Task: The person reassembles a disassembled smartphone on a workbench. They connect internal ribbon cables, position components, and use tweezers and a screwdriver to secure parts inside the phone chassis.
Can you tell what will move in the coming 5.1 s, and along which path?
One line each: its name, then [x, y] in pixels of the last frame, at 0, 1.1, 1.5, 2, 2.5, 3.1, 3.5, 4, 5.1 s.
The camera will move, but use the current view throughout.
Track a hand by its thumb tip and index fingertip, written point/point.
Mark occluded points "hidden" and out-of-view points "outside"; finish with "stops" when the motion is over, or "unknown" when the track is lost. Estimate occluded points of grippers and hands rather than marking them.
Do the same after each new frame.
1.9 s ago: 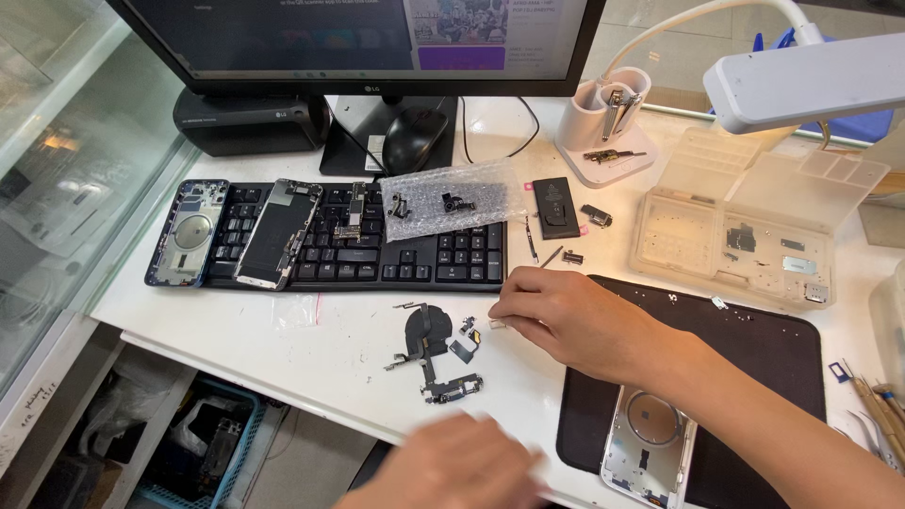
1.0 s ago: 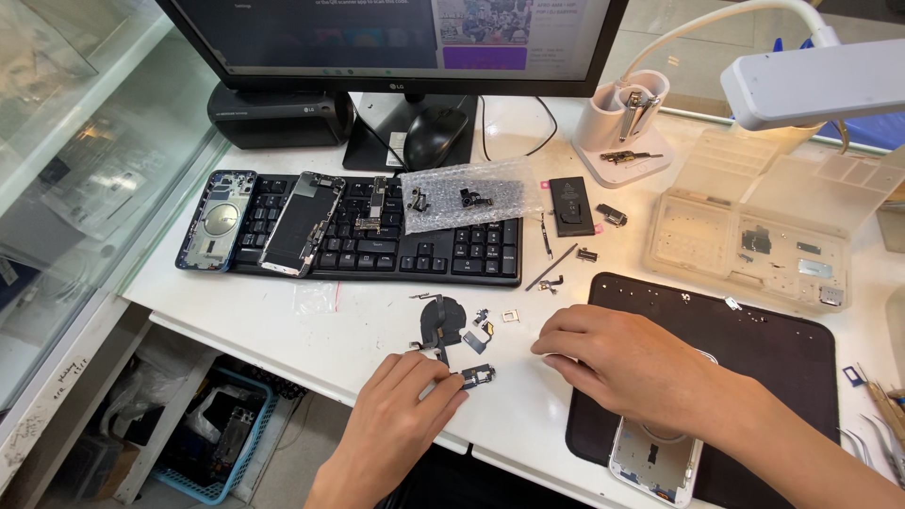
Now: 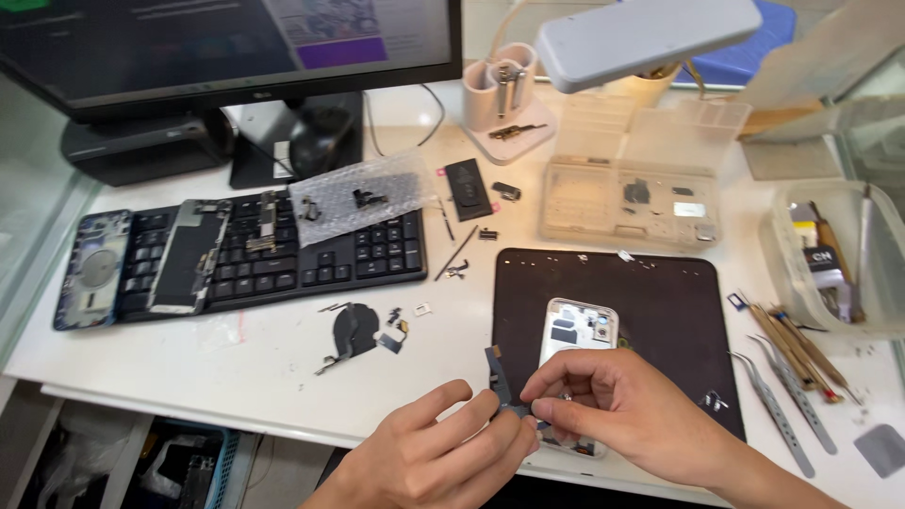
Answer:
black charging port flex cable: [509, 399] [607, 427] [601, 425] [598, 428] [593, 428] [592, 432] [590, 421] [577, 410] [586, 411]
left hand: [514, 449]/[526, 430] [595, 457]/[596, 436] [585, 439]/[584, 439] [580, 443]/[578, 438] [578, 447]/[573, 446] [579, 452]/[571, 446] [574, 440]/[569, 444] [551, 422]/[545, 428] [569, 436]/[566, 437]
right hand: [543, 408]/[526, 402] [629, 446]/[628, 425] [623, 443]/[620, 423] [620, 446]/[614, 429] [628, 439]/[618, 423] [626, 454]/[618, 430] [634, 434]/[627, 412] [637, 422]/[624, 401] [618, 426]/[603, 412]

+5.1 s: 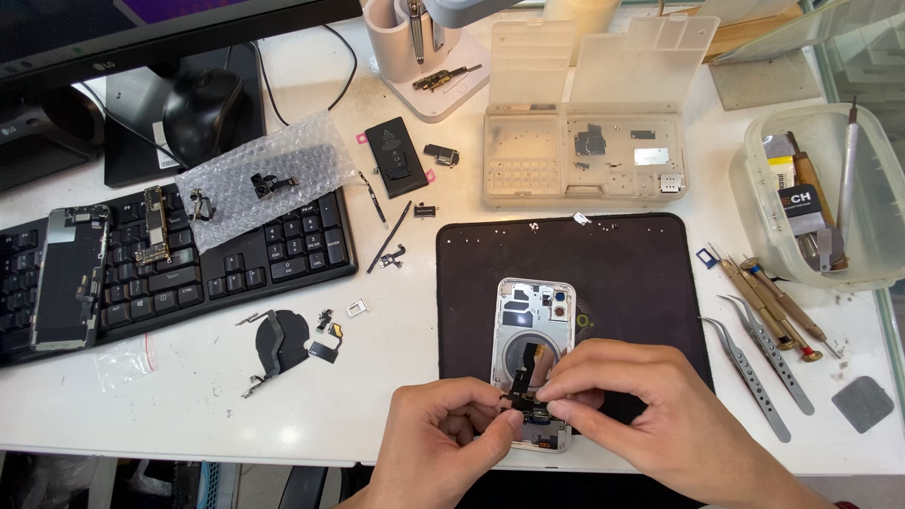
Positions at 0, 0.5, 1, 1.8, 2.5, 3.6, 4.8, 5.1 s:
black charging port flex cable: [525, 400] [519, 405] [514, 414] [514, 413] [514, 409] [520, 413] [512, 410] [510, 412]
left hand: [511, 422]/[510, 422] [492, 427]/[493, 402] [488, 429]/[490, 406] [496, 440]/[495, 414] [490, 459]/[508, 429] [531, 456]/[522, 428] [519, 450]/[506, 421] [519, 453]/[508, 431]
right hand: [559, 414]/[543, 398] [541, 413]/[533, 396] [539, 430]/[528, 412] [538, 433]/[530, 414] [543, 437]/[531, 413] [551, 437]/[545, 418] [538, 456]/[536, 438] [537, 456]/[532, 438]

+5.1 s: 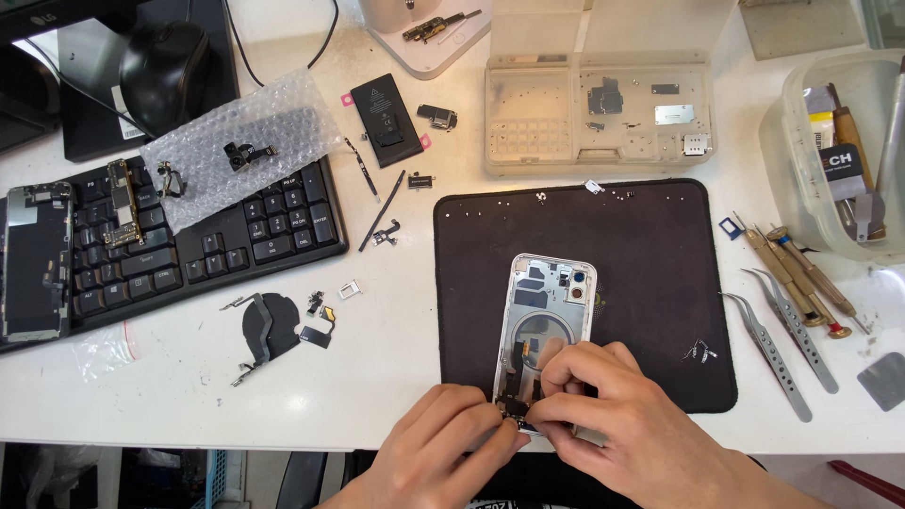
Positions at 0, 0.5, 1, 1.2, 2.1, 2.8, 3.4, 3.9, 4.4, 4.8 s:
left hand: [523, 445]/[512, 425] [511, 442]/[505, 425] [506, 446]/[508, 428] [503, 441]/[510, 427] [508, 442]/[513, 432] [511, 442]/[510, 425] [512, 436]/[499, 425] [513, 439]/[504, 412] stops
right hand: [542, 445]/[537, 428] [539, 443]/[531, 420] [531, 435]/[525, 405] [534, 431]/[532, 404] [535, 422]/[538, 403] [536, 422]/[533, 401] [538, 434]/[530, 415] [538, 437]/[535, 420] stops

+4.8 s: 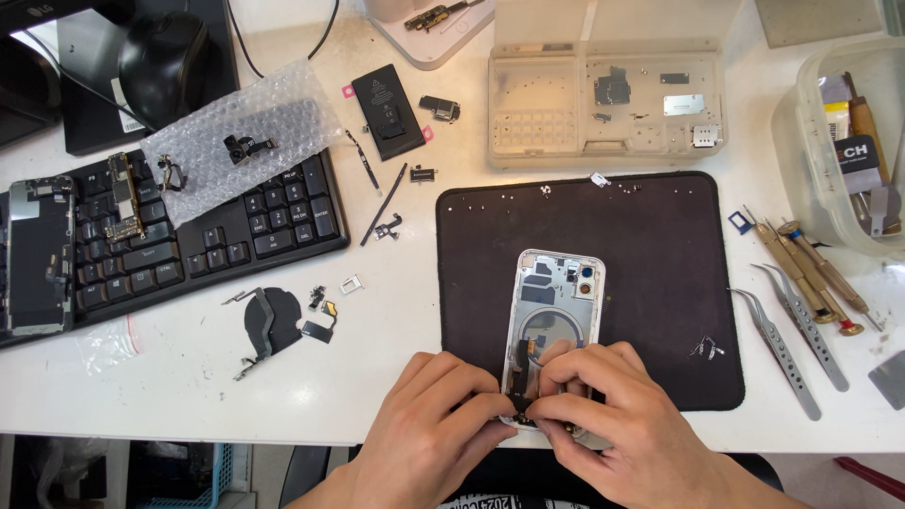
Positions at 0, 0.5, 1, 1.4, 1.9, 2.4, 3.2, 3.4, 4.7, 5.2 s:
left hand: [511, 441]/[504, 413] [514, 442]/[510, 412] [506, 445]/[510, 418] [506, 446]/[510, 419] [508, 445]/[509, 416] [502, 446]/[509, 417] [510, 442]/[510, 408] [510, 442]/[510, 409] [546, 454]/[536, 420] [546, 456]/[541, 422]
right hand: [541, 437]/[536, 420] [545, 437]/[535, 417] [541, 439]/[539, 425] [540, 436]/[541, 423] [540, 437]/[540, 421] [539, 446]/[534, 421] [555, 456]/[556, 420] [553, 456]/[555, 427] [561, 461]/[551, 415] [563, 461]/[556, 428]

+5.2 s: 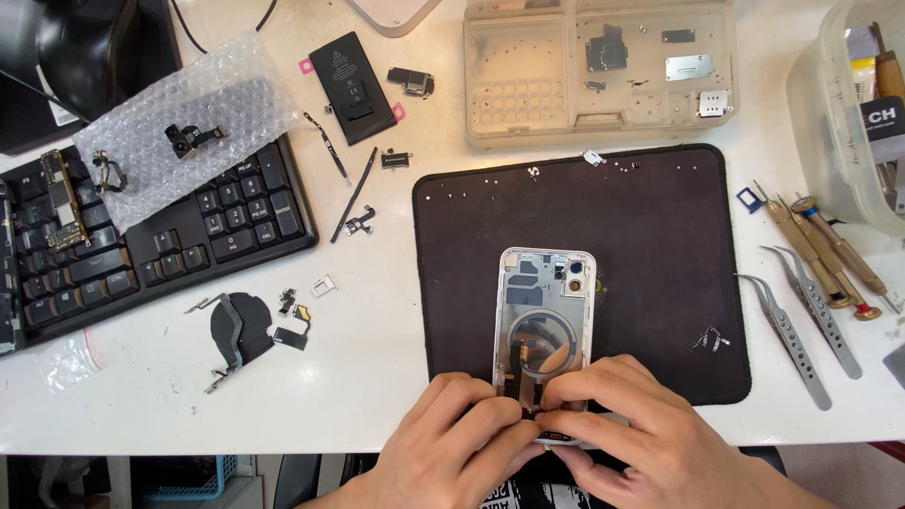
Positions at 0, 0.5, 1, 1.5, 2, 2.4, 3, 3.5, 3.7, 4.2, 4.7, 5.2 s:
left hand: [538, 458]/[532, 423] [517, 449]/[515, 431] [512, 447]/[510, 428] [514, 454]/[512, 433] [520, 447]/[501, 428] [514, 445]/[501, 427] [513, 448]/[504, 413] [508, 449]/[507, 413] [507, 447]/[504, 410] [498, 443]/[502, 419] [472, 462]/[499, 418] [477, 457]/[490, 432]
right hand: [558, 461]/[548, 430] [557, 462]/[546, 432] [555, 461]/[546, 430] [555, 467]/[545, 432] [557, 462]/[542, 433] [548, 453]/[541, 422] [543, 456]/[535, 419] [542, 452]/[535, 421] [545, 451]/[538, 419] [545, 452]/[535, 420] stops

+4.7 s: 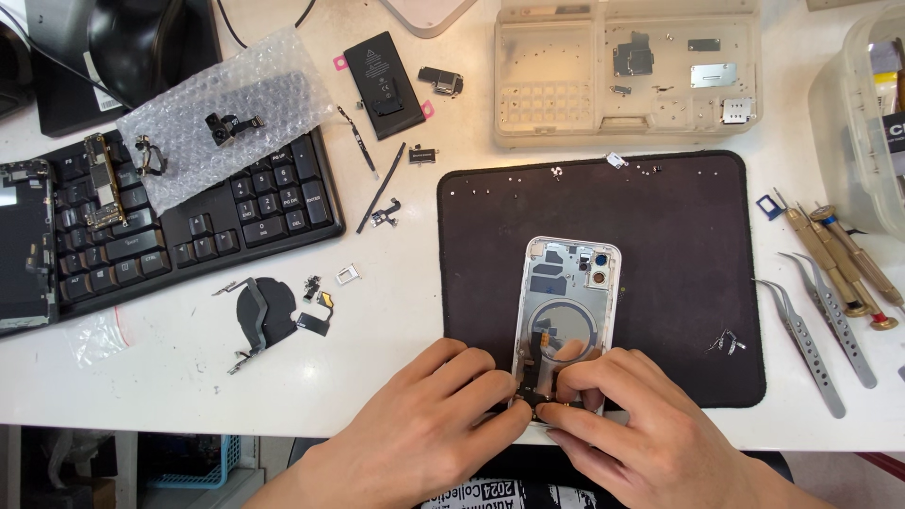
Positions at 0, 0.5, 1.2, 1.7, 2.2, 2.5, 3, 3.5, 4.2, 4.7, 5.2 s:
left hand: [491, 450]/[517, 408] [495, 445]/[508, 422] [493, 462]/[503, 435] [493, 449]/[510, 416] [492, 440]/[513, 408] [494, 440]/[508, 403] [485, 442]/[501, 401] [486, 443]/[505, 403] stops
right hand: [556, 447]/[548, 413] [557, 447]/[546, 413] [555, 447]/[543, 405] [552, 449]/[540, 404] [542, 410]/[532, 382] [541, 409]/[534, 385] [542, 414]/[523, 384] [543, 416]/[524, 389] [545, 422]/[518, 389] [549, 435]/[522, 396] [550, 424]/[520, 395]

